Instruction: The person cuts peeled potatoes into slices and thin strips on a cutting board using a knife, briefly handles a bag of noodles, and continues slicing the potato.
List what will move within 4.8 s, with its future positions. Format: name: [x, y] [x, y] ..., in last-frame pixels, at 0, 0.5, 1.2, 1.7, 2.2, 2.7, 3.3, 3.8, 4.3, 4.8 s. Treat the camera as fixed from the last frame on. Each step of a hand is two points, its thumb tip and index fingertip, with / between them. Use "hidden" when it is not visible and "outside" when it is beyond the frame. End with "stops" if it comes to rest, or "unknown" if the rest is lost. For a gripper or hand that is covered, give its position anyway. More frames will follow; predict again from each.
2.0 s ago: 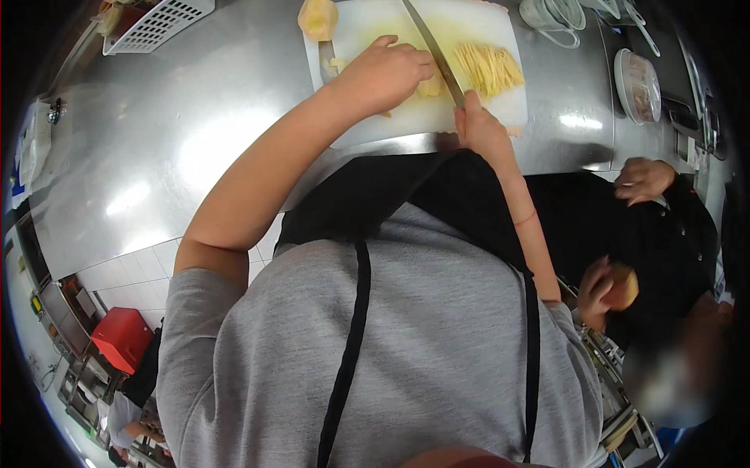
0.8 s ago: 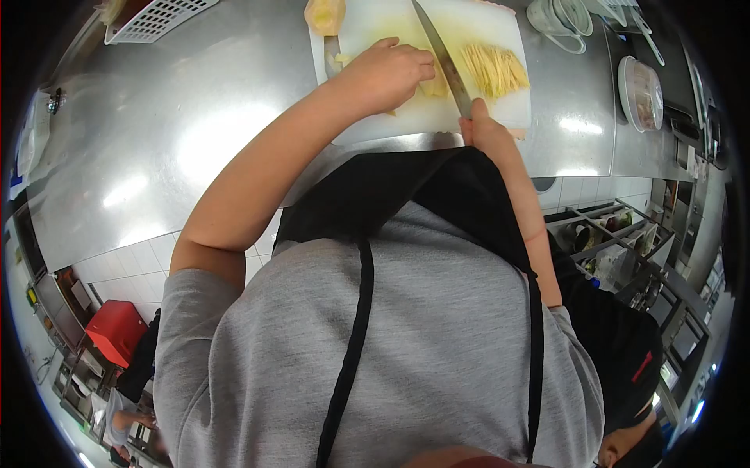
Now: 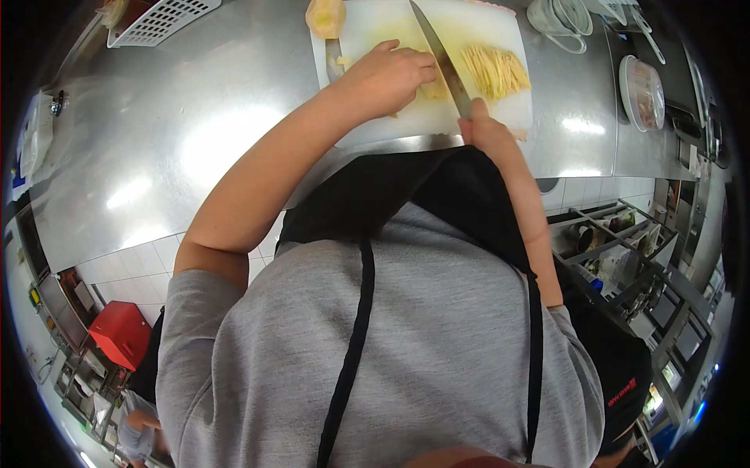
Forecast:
large knife with orange handle: [448, 70] [449, 71] [440, 62] [444, 63] [438, 58] [450, 70] [434, 60] [434, 59] [434, 58] [427, 55]
left hand: [408, 82]/[428, 77] [406, 81]/[427, 77] [405, 84]/[427, 78] [405, 84]/[429, 78] [407, 92]/[423, 79] [413, 98]/[424, 77] stops

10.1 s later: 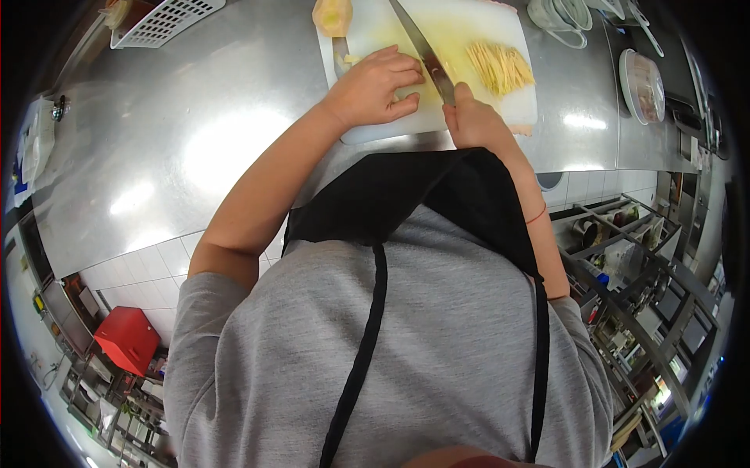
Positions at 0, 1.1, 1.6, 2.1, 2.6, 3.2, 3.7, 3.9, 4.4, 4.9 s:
large knife with orange handle: [430, 60] [426, 59] [429, 62] [510, 62] [515, 66] [515, 86] [504, 95] [481, 114] [477, 106] [466, 91]
small batch of cut potato: [437, 75] [443, 74] [446, 76] [486, 72] [508, 89] [498, 87] [503, 79] [495, 75] stops
left hand: [413, 96]/[420, 83] [415, 98]/[424, 83] [416, 98]/[425, 84] [438, 109]/[450, 89] [503, 87]/[509, 79] [503, 81]/[506, 80] [517, 71]/[512, 59] [512, 56]/[504, 43] [425, 88]/[429, 66] [411, 102]/[418, 87]
right hand: [442, 104]/[455, 104] [439, 107]/[452, 109] [444, 106]/[456, 109] [516, 102]/[522, 99] [528, 125]/[542, 111] [522, 132]/[533, 121] [516, 146]/[525, 135] [505, 163]/[507, 156] [514, 159]/[515, 154] [485, 142]/[490, 128]

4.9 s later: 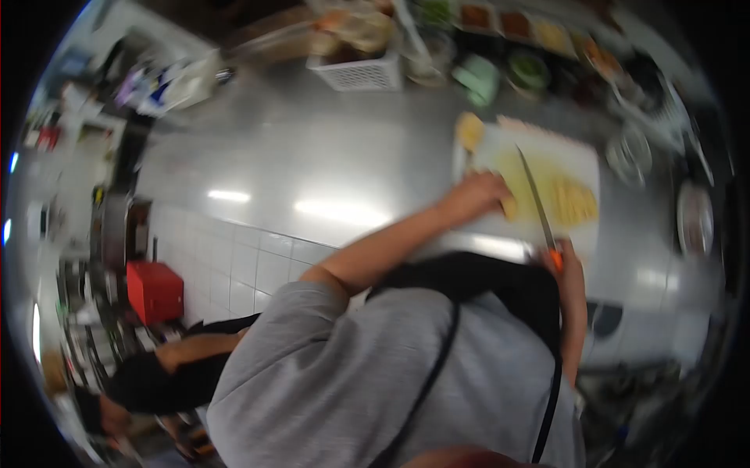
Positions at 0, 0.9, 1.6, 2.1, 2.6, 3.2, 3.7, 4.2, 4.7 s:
large knife with orange handle: [540, 211] [543, 203] [547, 200] [558, 209] [548, 210] [550, 206] [545, 203] [539, 206] [539, 208]
large peeled potato chunk: [469, 130] [469, 130] [469, 130] [492, 152] [510, 189] [511, 189] [510, 188] stops
small potato offcut: [507, 205] [521, 174] [464, 176] [460, 183] [452, 170] [464, 164] stops
left hand: [500, 211]/[508, 201] [516, 176]/[527, 165] [461, 187]/[472, 177] [502, 172]/[512, 133] [450, 193]/[455, 155] [514, 215]/[528, 169] [522, 197]/[523, 177] [519, 193]/[519, 179] [521, 191]/[520, 178]
right hand: [544, 252]/[551, 244] [546, 247]/[554, 238] [547, 244]/[554, 236] [557, 251]/[562, 245] [547, 252]/[550, 248] [549, 250]/[555, 242] [553, 254]/[551, 234] [549, 275]/[553, 237] [547, 272]/[551, 240]

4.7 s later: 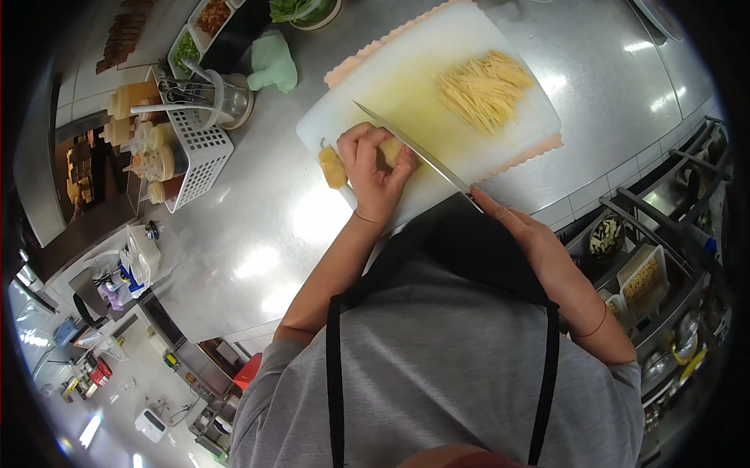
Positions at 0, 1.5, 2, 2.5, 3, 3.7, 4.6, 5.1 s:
right hand: [497, 232]/[476, 190] [476, 194]/[459, 163] [503, 233]/[483, 193] [485, 211]/[469, 177] [500, 231]/[479, 191] [507, 233]/[476, 185] [493, 226]/[472, 184] [504, 235]/[476, 191]

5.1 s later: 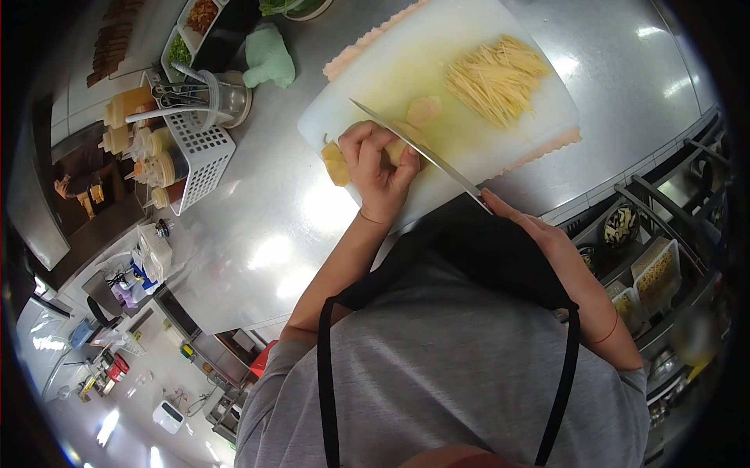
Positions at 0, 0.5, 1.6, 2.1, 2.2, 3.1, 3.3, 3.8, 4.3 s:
large knife with orange handle: [438, 163] [440, 165] [424, 139] [432, 161] [434, 162] [427, 151] [421, 140] [429, 157] [432, 160]
right hand: [519, 240]/[489, 192] [520, 243]/[495, 195] [476, 190]/[461, 158] [523, 241]/[487, 189] [523, 241]/[488, 188] [489, 208]/[467, 172] [473, 189]/[457, 159] [511, 236]/[485, 188] [518, 238]/[486, 190]

